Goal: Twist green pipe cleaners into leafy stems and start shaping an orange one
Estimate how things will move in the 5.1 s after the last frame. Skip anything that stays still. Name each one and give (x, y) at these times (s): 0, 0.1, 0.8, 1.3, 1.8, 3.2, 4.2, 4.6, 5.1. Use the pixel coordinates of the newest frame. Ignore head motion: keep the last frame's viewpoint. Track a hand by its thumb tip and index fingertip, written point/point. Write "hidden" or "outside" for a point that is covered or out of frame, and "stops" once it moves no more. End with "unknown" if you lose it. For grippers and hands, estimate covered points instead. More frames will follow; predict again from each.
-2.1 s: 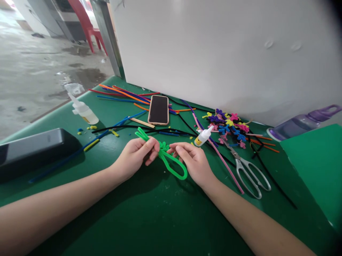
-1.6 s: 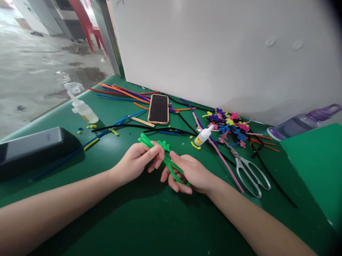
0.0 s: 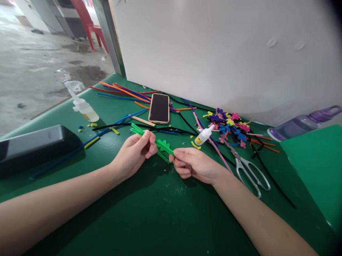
green pipe cleaner: (159, 144) (159, 144) (158, 143) (158, 143) (158, 140) (173, 150) (173, 176) (173, 181) (179, 178)
left hand: (150, 131)/(153, 144) (150, 131)/(153, 144) (150, 130)/(152, 142) (149, 130)/(152, 141) (145, 126)/(148, 136) (165, 154)/(175, 159) (164, 153)/(168, 149) (166, 152)/(165, 161) (166, 151)/(168, 152)
right hand: (174, 151)/(172, 161) (174, 152)/(172, 161) (175, 150)/(173, 160) (176, 148)/(175, 160) (179, 144)/(175, 155) (185, 142)/(178, 145) (174, 151)/(171, 159) (167, 165)/(166, 175) (169, 163)/(170, 173)

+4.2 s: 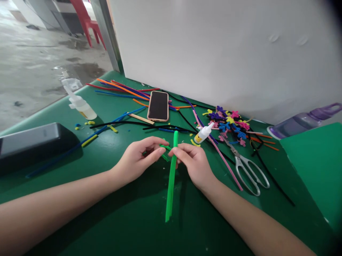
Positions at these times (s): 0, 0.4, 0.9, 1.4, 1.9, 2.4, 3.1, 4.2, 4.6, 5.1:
green pipe cleaner: (172, 174) (172, 179) (178, 176) (180, 168) (170, 178) (172, 179) (167, 171) (171, 177) (171, 163) (164, 163)
left hand: (163, 151)/(167, 147) (164, 151)/(164, 160) (165, 149)/(167, 151) (163, 149)/(161, 154) (166, 152)/(163, 157) (168, 151)/(161, 158) (169, 152)/(158, 161) (166, 152)/(158, 159) (168, 153)/(157, 159) (167, 149)/(166, 150)
right hand: (173, 149)/(169, 157) (166, 163)/(165, 174) (168, 161)/(169, 171) (169, 154)/(164, 167) (167, 160)/(164, 169) (166, 157)/(166, 163) (168, 162)/(172, 168) (164, 161)/(170, 165) (165, 162)/(172, 170) (169, 153)/(168, 158)

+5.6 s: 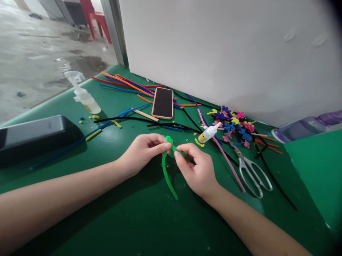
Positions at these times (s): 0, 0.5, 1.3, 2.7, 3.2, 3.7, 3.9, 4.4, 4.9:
green pipe cleaner: (165, 158) (168, 157) (167, 164) (161, 161) (160, 161) (161, 158) (164, 161) (170, 160) (170, 167)
left hand: (172, 146)/(168, 150) (170, 143)/(170, 146) (174, 155)/(170, 161) (173, 151)/(171, 153) (173, 152)/(169, 156) (170, 146)/(168, 151) (170, 146)/(167, 151) (170, 147)/(168, 153) (170, 151)/(168, 158)
right hand: (177, 155)/(175, 155) (177, 152)/(176, 157) (181, 152)/(178, 152) (180, 151)/(177, 150) (179, 152)/(175, 152) (174, 155)/(170, 156) (172, 158)/(167, 159) (173, 150)/(168, 157) (168, 160)/(162, 168)

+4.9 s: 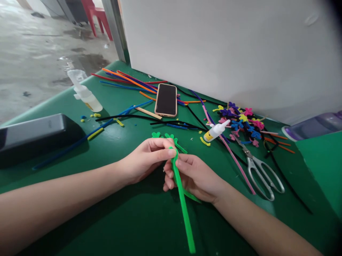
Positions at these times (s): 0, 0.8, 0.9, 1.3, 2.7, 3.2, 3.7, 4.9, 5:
green pipe cleaner: (176, 169) (176, 160) (177, 161) (176, 160) (171, 169) (189, 154) (179, 159) (174, 152) (173, 151)
left hand: (176, 152)/(174, 160) (177, 152)/(166, 161) (178, 153)/(167, 162) (176, 149)/(173, 156) (179, 155)/(165, 160) (147, 124)/(154, 124) (182, 169)/(170, 173) (175, 147)/(175, 154) (175, 146)/(175, 155)
right hand: (174, 162)/(167, 170) (176, 165)/(181, 176) (177, 166)/(181, 178) (178, 153)/(176, 163) (170, 167)/(177, 168) (189, 142)/(194, 148) (181, 150)/(186, 158) (183, 149)/(184, 152) (184, 147)/(185, 151)

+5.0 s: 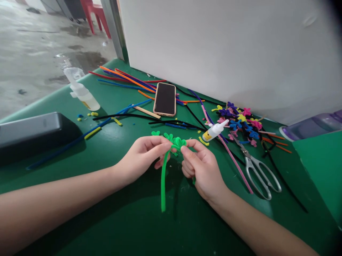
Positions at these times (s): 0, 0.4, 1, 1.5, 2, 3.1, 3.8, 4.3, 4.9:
green pipe cleaner: (171, 151) (173, 152) (178, 156) (178, 159) (175, 154) (174, 154) (179, 157) stops
left hand: (173, 145)/(173, 154) (175, 147)/(176, 155) (176, 151)/(174, 157) (177, 156)/(171, 158) (175, 150)/(173, 151) (176, 154)/(172, 153) (176, 156)/(175, 151) (176, 149)/(174, 150) (177, 151)/(173, 151)
right hand: (182, 147)/(183, 150) (183, 147)/(184, 150) (180, 149)/(181, 152) (178, 152)/(176, 154) (179, 150)/(176, 153) (179, 153)/(174, 155) (181, 153)/(180, 157) (180, 152)/(178, 155) (178, 152)/(179, 152)

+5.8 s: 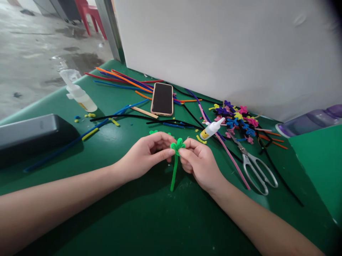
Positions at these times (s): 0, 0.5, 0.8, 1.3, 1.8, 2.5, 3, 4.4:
left hand: (175, 150)/(175, 148) (175, 152)/(173, 151) (175, 153)/(172, 152) (174, 148)/(172, 151) (173, 149)/(171, 152) (174, 151)/(171, 153) (174, 151)/(171, 155) (172, 145)/(171, 148)
right hand: (179, 150)/(184, 154) (177, 154)/(182, 157) (176, 154)/(181, 157) (176, 151)/(176, 155) (177, 148)/(180, 152) (175, 154)/(174, 157) (174, 156)/(175, 159) (177, 153)/(174, 156)

